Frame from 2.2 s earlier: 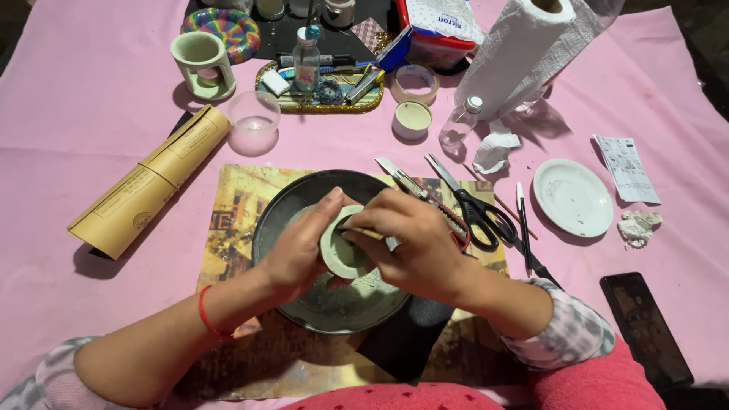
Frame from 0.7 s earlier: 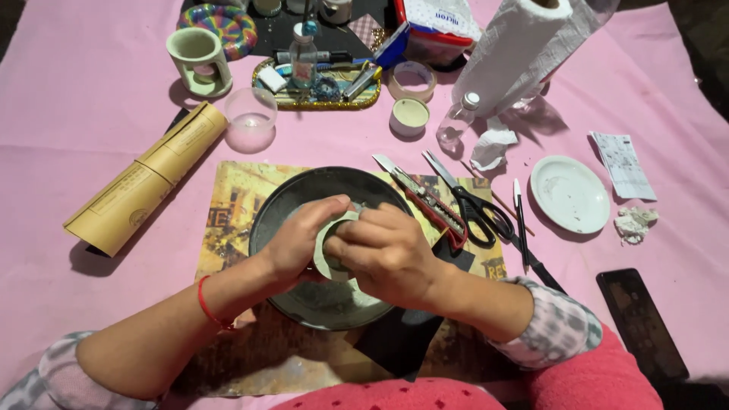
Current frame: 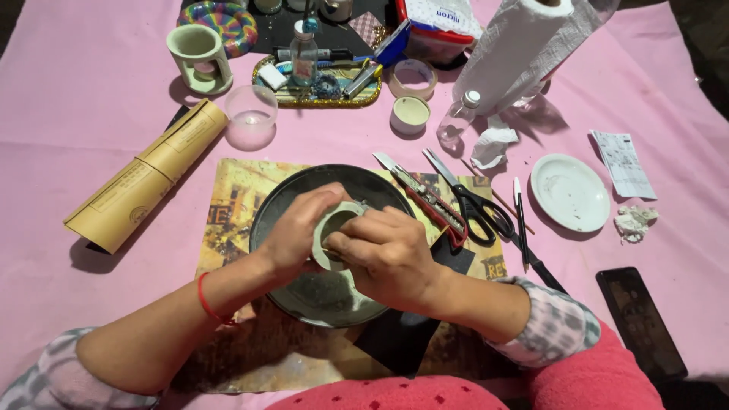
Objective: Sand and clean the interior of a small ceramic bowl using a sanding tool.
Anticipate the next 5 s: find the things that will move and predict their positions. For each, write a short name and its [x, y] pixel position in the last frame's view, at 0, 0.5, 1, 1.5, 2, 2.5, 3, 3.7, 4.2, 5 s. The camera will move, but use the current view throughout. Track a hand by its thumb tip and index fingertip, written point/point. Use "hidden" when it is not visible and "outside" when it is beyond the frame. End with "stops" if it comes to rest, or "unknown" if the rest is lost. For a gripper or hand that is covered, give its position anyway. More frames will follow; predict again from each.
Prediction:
small pale green ceramic bowl: [339, 236] [341, 231] [343, 237] [329, 219] [336, 233] [338, 229] [333, 217] [336, 216] [339, 235] [343, 234]
small folded piece of sandpaper: hidden hidden hidden [357, 220] [372, 205] [381, 209] [372, 206] [387, 210] [379, 205] hidden
left hand: [336, 195]/[342, 218] [331, 189]/[341, 214] [337, 197]/[346, 219] [313, 173]/[337, 198] [326, 185]/[353, 213] [324, 186]/[358, 229] [336, 247]/[351, 206] [312, 178]/[354, 199] [325, 186]/[356, 216] [326, 190]/[358, 214]
right hand: [344, 253]/[329, 241] [347, 226]/[342, 215] [345, 242]/[331, 230] [354, 220]/[354, 213] [385, 208]/[418, 205] [369, 225]/[375, 203] [367, 220]/[374, 204] [367, 229]/[381, 208] [376, 219]/[401, 210] [359, 237]/[341, 228]

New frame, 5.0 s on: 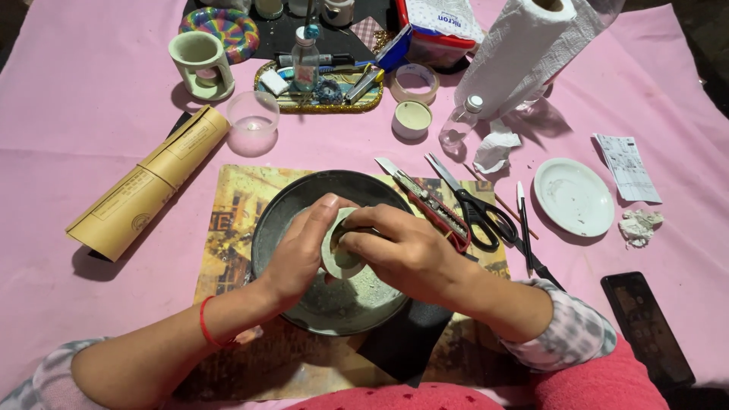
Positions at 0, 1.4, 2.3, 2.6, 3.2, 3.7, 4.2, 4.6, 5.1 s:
small pale green ceramic bowl: [345, 243] [339, 231] [335, 237] [333, 239] [333, 235] [333, 234] [327, 241] [343, 225] [335, 239]
small folded piece of sandpaper: hidden [337, 219] hidden hidden hidden hidden hidden [360, 201] hidden
left hand: [328, 199]/[360, 222] [318, 189]/[350, 208] [319, 194]/[347, 220] [321, 194]/[346, 222] [326, 204]/[343, 210] [323, 200]/[341, 212] [328, 190]/[348, 220] [320, 182]/[357, 203] [331, 191]/[350, 234]
right hand: [361, 246]/[344, 237] [347, 235]/[354, 219] [352, 247]/[325, 240] [356, 248]/[323, 243] [356, 245]/[323, 230] [352, 241]/[326, 227] [375, 245]/[339, 242] [372, 204]/[362, 186] [366, 249]/[324, 236]

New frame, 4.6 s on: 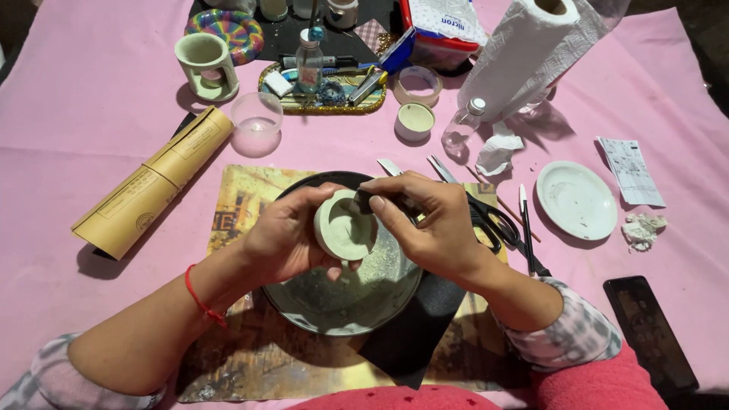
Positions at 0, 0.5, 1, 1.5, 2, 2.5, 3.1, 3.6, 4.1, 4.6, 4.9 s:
small pale green ceramic bowl: [346, 225] [338, 240] [338, 244] [336, 245] [334, 247] [334, 246] [336, 244] [334, 240] [336, 240] [334, 241] [334, 234]
left hand: [324, 183]/[361, 204] [335, 192]/[354, 234] [339, 198]/[351, 253] [335, 198]/[346, 241] [338, 200]/[344, 243] [339, 200]/[352, 243] [338, 199]/[341, 239] [340, 195]/[357, 236] [338, 196]/[354, 235] [334, 196]/[344, 235] [329, 191]/[335, 238]
right hand: [375, 205]/[366, 188] [369, 250]/[328, 237] [364, 245]/[339, 234] [365, 256]/[331, 254] [355, 265]/[328, 261] [363, 250]/[331, 253] [358, 259]/[327, 253] [368, 245]/[338, 238] [369, 246]/[337, 233] [359, 258]/[329, 252] [357, 249]/[332, 247]

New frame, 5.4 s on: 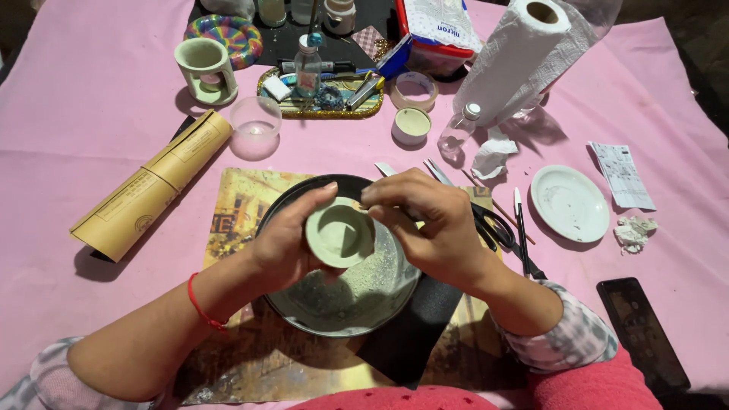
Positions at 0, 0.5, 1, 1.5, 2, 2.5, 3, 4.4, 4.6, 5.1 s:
small pale green ceramic bowl: [339, 232] [334, 228] [343, 233] [345, 235] [342, 233] [342, 232] [342, 230] [356, 242] [359, 243] [331, 240]
small folded piece of sandpaper: [364, 207] [368, 203] [365, 216] hidden hidden hidden hidden [386, 198] [382, 210] [375, 215]
left hand: [328, 186]/[362, 221] [313, 250]/[340, 218] [364, 276]/[356, 196] [364, 265]/[341, 198] [364, 262]/[337, 196] [363, 260]/[339, 196] [367, 258]/[339, 193] [358, 293]/[363, 204] [354, 291]/[371, 211] [326, 276]/[340, 208]
right hand: [376, 211]/[370, 199] [379, 204]/[383, 198] [383, 234]/[380, 219] [362, 242]/[340, 230] [367, 244]/[337, 230] [360, 249]/[331, 238] [364, 243]/[335, 221] [401, 209]/[395, 196] [401, 218]/[397, 210] [393, 227]/[386, 215]

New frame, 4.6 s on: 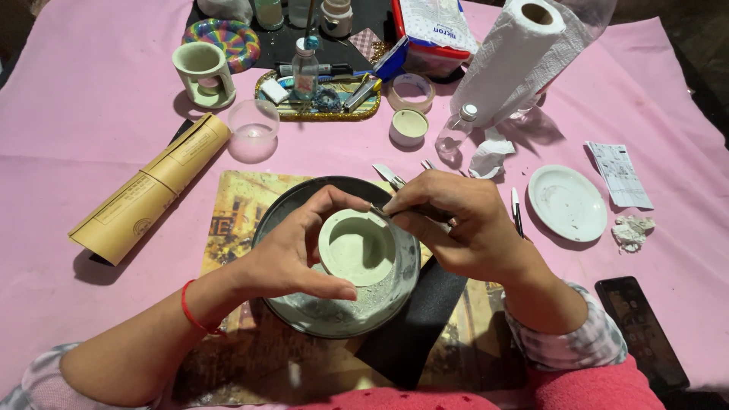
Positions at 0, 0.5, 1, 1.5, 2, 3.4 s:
small pale green ceramic bowl: [357, 245] [330, 242] [347, 229] [340, 249] [336, 246] [335, 253]
small folded piece of sandpaper: [379, 212] [372, 216] [357, 218] hidden hidden hidden
left hand: [352, 293]/[369, 213] [325, 278]/[339, 210] [316, 185]/[362, 222] [341, 199]/[360, 241] [335, 200]/[341, 242] [344, 209]/[344, 247]
right hand: [398, 220]/[395, 211] [391, 228]/[383, 217] [380, 232]/[375, 223] [357, 268]/[333, 246] [353, 264]/[324, 247] [357, 259]/[326, 251]

